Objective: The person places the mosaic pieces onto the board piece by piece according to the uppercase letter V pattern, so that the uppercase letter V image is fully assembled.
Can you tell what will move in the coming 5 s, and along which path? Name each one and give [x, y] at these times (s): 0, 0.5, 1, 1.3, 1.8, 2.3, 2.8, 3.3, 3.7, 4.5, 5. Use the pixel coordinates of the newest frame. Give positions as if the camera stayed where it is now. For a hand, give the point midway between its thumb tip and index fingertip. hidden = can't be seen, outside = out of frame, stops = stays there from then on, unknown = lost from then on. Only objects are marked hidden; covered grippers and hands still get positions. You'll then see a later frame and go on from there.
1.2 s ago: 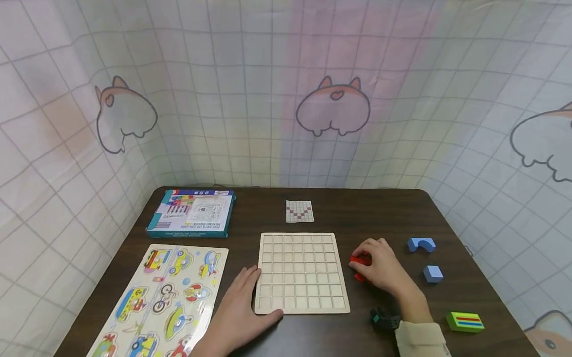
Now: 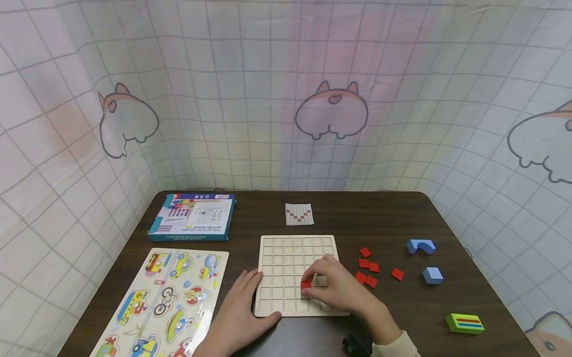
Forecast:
red square mosaic tile: [365, 252] [365, 252] [365, 252] [365, 252] [365, 252] [365, 252] [365, 252] [365, 252] [365, 250] [362, 249] [346, 252]
right hand: [301, 285] [295, 289] [296, 289] [296, 289] [303, 278] [322, 262] [346, 245] [360, 243] [361, 247] [358, 247] [340, 249]

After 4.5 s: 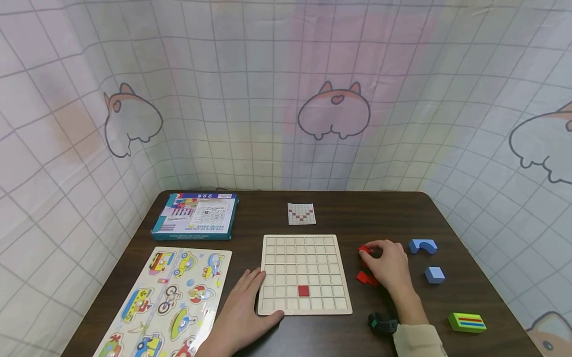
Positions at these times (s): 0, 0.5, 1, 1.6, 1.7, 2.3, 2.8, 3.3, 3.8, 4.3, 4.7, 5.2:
red square mosaic tile: [365, 249] [348, 251] [333, 257] [313, 262] [310, 265] [294, 274] [292, 278] stops
right hand: [360, 247] [343, 249] [328, 255] [309, 261] [306, 263] [292, 272] [290, 275] [290, 274] [302, 265] [320, 263] [334, 264] [348, 267]

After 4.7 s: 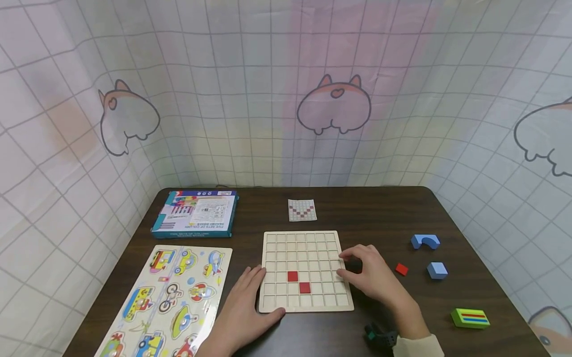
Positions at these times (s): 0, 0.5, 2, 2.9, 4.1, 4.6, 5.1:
red square mosaic tile: [364, 273] [364, 273] [355, 266] [323, 264] [288, 265] [282, 264] [281, 264]
right hand: [335, 261] [349, 264] [346, 263] [317, 264] [283, 264] [278, 263] [277, 262]

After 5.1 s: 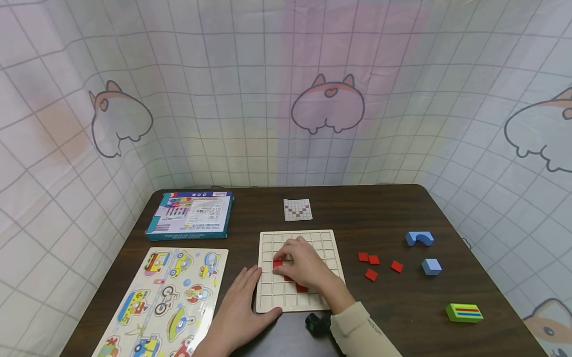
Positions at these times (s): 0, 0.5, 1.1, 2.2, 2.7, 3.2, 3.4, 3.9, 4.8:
red square mosaic tile: [363, 257] [363, 257] [363, 257] [363, 257] [362, 256] [358, 257] [353, 255] [351, 261] [318, 259]
right hand: [273, 262] [281, 260] [306, 255] [347, 253] [354, 254] [350, 254] [347, 253] [343, 257] [312, 258]

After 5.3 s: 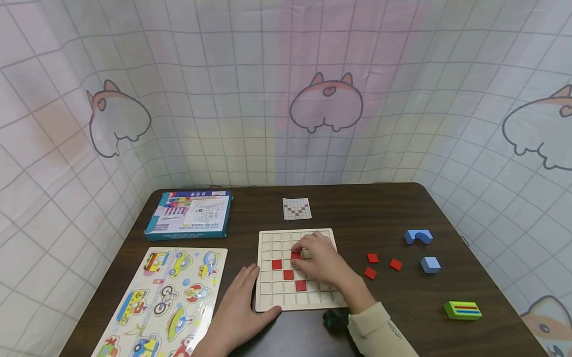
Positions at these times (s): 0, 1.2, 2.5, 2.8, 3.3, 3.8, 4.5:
red square mosaic tile: [296, 256] [265, 252] stops
right hand: [291, 255] [262, 250] [275, 250] [284, 252] [309, 256] [332, 259] [359, 266]

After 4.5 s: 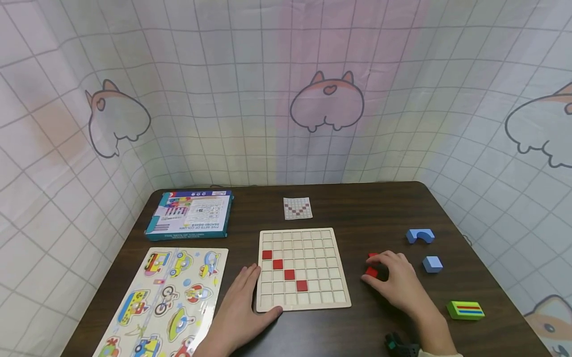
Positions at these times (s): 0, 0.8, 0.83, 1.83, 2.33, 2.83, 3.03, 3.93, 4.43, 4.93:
red square mosaic tile: [372, 273] [370, 272] [370, 271] [336, 267] [317, 271] [312, 272] stops
right hand: [360, 266] [363, 269] [363, 270] [330, 266] [314, 269] [308, 270] [308, 271] [331, 259] [350, 254] [364, 252]

